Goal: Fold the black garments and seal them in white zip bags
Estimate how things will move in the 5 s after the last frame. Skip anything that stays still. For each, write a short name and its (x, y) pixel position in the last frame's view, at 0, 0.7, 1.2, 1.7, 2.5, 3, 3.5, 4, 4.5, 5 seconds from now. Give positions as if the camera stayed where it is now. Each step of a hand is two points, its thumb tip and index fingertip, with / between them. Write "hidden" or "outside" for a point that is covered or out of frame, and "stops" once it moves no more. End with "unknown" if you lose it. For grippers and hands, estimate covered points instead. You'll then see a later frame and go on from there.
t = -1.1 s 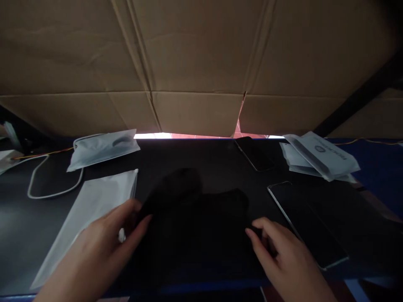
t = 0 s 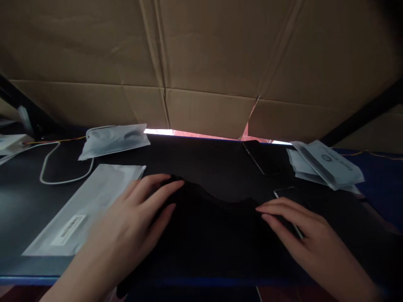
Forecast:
black garment: (205, 233) (210, 227) (206, 228) (203, 223) (212, 227) (218, 218) (212, 219) (212, 218) (218, 217) (214, 217)
left hand: (170, 202)/(179, 183) (186, 208)/(197, 191) (195, 241)/(204, 216) (198, 261)/(205, 244) (190, 182)/(195, 167) (178, 168)/(181, 170) (182, 229)/(192, 211) (181, 250)/(194, 244) (197, 214)/(218, 198) (197, 211)/(206, 206)
right hand: (265, 214)/(255, 209) (254, 200)/(248, 187) (246, 245)/(241, 228) (268, 255)/(252, 235) (253, 181)/(244, 168) (270, 174)/(265, 173) (272, 237)/(262, 219) (288, 247)/(278, 238) (267, 224)/(258, 208) (247, 233)/(237, 211)

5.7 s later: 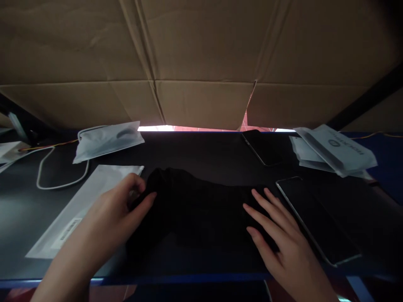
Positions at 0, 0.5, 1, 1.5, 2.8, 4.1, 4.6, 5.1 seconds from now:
black garment: (201, 211) (229, 215) (216, 212) (213, 212) (212, 218) (212, 218) (211, 222) (237, 206)
white zip bag with barcode label: (87, 208) (87, 208) (87, 208) (87, 208) (120, 204) (180, 206) (171, 195) (167, 196)
left hand: (153, 192)/(142, 195) (223, 207)/(231, 206) (192, 200)/(188, 173) (182, 197)/(176, 187) (145, 202)/(143, 190) (160, 201)/(171, 189) (170, 192)/(179, 183) (181, 198)/(186, 195)
right hand: (250, 230)/(242, 206) (247, 230)/(236, 210) (254, 230)/(245, 203) (248, 225)/(242, 200) (254, 222)/(247, 196) (201, 226)/(195, 232) (212, 278)/(206, 211) (244, 200)/(239, 188)

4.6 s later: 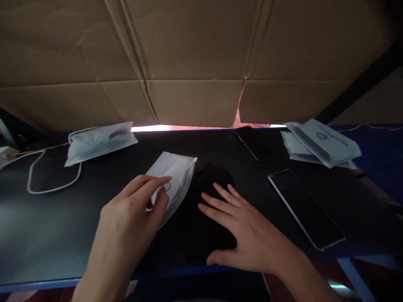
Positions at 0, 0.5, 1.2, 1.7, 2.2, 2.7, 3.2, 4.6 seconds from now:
black garment: (205, 216) (228, 199) (211, 190) (208, 192) (188, 213) (172, 212) (167, 216) (160, 234)
white zip bag with barcode label: (162, 191) (158, 193) (164, 199) (168, 205) (162, 206) (160, 206) (164, 210) (160, 228)
left hand: (162, 189)/(171, 180) (173, 195)/(179, 191) (182, 198)/(189, 194) (178, 208)/(182, 179) (176, 208)/(178, 178) (166, 204)/(175, 178) (178, 226)/(181, 181) (185, 174)/(184, 181)
right hand: (206, 268)/(199, 206) (235, 194)/(230, 182) (179, 222)/(173, 207) (173, 228)/(160, 214) (189, 237)/(178, 212) (175, 230)/(168, 217) (158, 220)/(149, 209) (204, 178)/(197, 176)

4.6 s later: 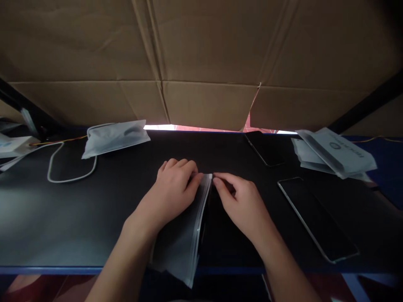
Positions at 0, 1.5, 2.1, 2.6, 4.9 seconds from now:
black garment: (176, 231) (171, 209) (135, 201) (135, 201) (171, 214)
white zip bag with barcode label: (176, 225) (166, 210) (122, 207) (122, 207) (163, 218)
left hand: (198, 174)/(196, 181) (200, 202)/(198, 177) (188, 214)/(195, 187) (210, 223)/(210, 190) (170, 270)/(185, 275)
right hand: (217, 180)/(209, 177) (212, 221)/(208, 196) (215, 221)/(210, 193) (215, 219)/(210, 193) (203, 183)/(201, 192)

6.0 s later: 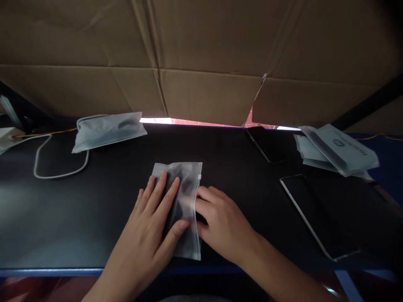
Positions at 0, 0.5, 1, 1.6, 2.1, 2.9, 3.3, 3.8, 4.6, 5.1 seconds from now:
black garment: (176, 210) (211, 212) (225, 207) (230, 206) (202, 208) (191, 211) (197, 212) (203, 205) (209, 217) (213, 218)
white zip bag with barcode label: (169, 210) (147, 207) (122, 187) stops
left hand: (183, 218)/(181, 181) (146, 209)/(145, 183) (212, 227)/(214, 196) (215, 208)/(226, 195) (156, 209)/(166, 190) (124, 195)/(127, 187) (167, 182)/(176, 171) (183, 239)/(194, 210) (192, 206)/(195, 174) (189, 161)/(192, 155)
right hand: (189, 216)/(185, 211) (245, 203)/(234, 203) (250, 204)/(246, 186) (257, 207)/(253, 200) (264, 224)/(260, 223) (292, 231)/(277, 220) (253, 202)/(252, 206) (257, 241)/(249, 223) (236, 222)/(233, 187) (247, 160)/(241, 154)

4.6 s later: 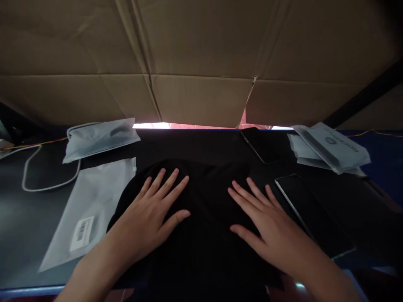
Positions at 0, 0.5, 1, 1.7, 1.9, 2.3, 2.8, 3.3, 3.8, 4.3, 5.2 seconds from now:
black garment: (201, 225) (208, 224) (201, 209) (193, 205) (200, 203) (187, 200) (189, 197) (220, 195) (217, 198) (208, 200) (234, 194)
left hand: (186, 213)/(189, 180) (182, 167)/(186, 160) (181, 191)/(183, 184) (174, 223)/(185, 221) (175, 193)/(194, 178) (215, 207)/(215, 180) (130, 191)/(125, 183) (221, 186)/(224, 178) (207, 206)/(207, 183) (180, 188)/(169, 169) (254, 231)/(245, 192)
right hand: (231, 227)/(227, 191) (241, 163)/(235, 157) (250, 193)/(241, 190) (264, 228)/(257, 222) (259, 198)/(255, 184) (223, 204)/(219, 182) (233, 210)/(232, 183) (234, 209)/(231, 185) (237, 208)/(232, 186) (253, 204)/(246, 185) (255, 206)/(248, 182)

